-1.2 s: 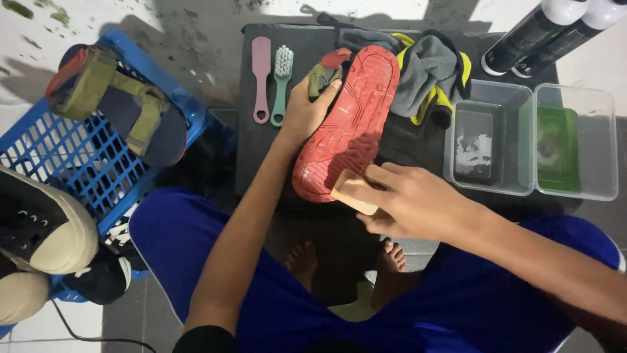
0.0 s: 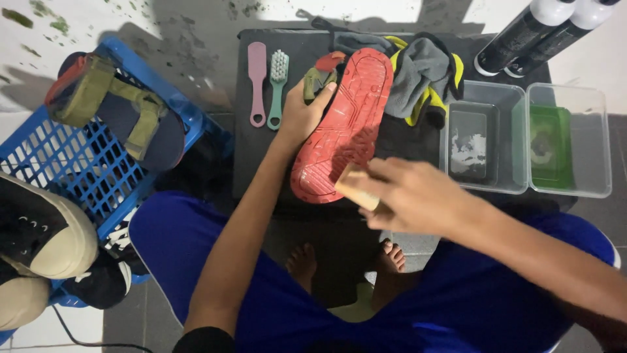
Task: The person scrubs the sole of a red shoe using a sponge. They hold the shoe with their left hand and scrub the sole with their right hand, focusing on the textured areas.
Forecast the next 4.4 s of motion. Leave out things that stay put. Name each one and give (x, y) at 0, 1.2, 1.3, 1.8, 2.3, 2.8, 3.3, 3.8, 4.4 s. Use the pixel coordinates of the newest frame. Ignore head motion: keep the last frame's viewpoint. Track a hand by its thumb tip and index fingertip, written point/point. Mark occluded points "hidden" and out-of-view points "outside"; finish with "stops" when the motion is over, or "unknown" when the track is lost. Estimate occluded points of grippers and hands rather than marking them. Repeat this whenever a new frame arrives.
red-soled sandal with olive straps: (344, 125) (344, 127) (345, 126) (343, 126) (342, 126) (337, 136) stops
wooden scrub brush: (359, 188) (370, 182) (360, 193) (362, 183) (372, 168) (383, 152) (393, 133) (389, 140) (380, 152)
left hand: (330, 89)/(332, 79) (332, 91)/(334, 83) (332, 90)/(334, 81) (332, 88)/(332, 85) (334, 84)/(332, 82) (343, 89)/(337, 97) (344, 91)/(340, 94) stops
right hand: (374, 214)/(345, 176) (384, 207)/(356, 166) (378, 218)/(348, 182) (378, 207)/(349, 174) (380, 191)/(357, 161) (392, 176)/(375, 145) (395, 157)/(384, 126) (393, 159)/(389, 134) (383, 176)/(381, 158)

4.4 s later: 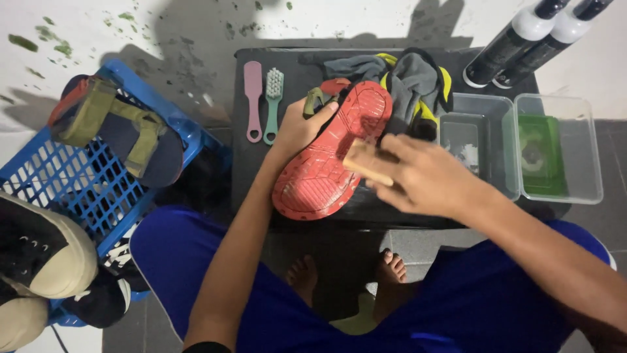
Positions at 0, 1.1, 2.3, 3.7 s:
wooden scrub brush: (368, 163) (370, 160) (366, 168) (357, 197)
right hand: (372, 185)/(370, 169) (373, 178)/(366, 159) (369, 186)/(362, 165) (369, 217)/(336, 185)

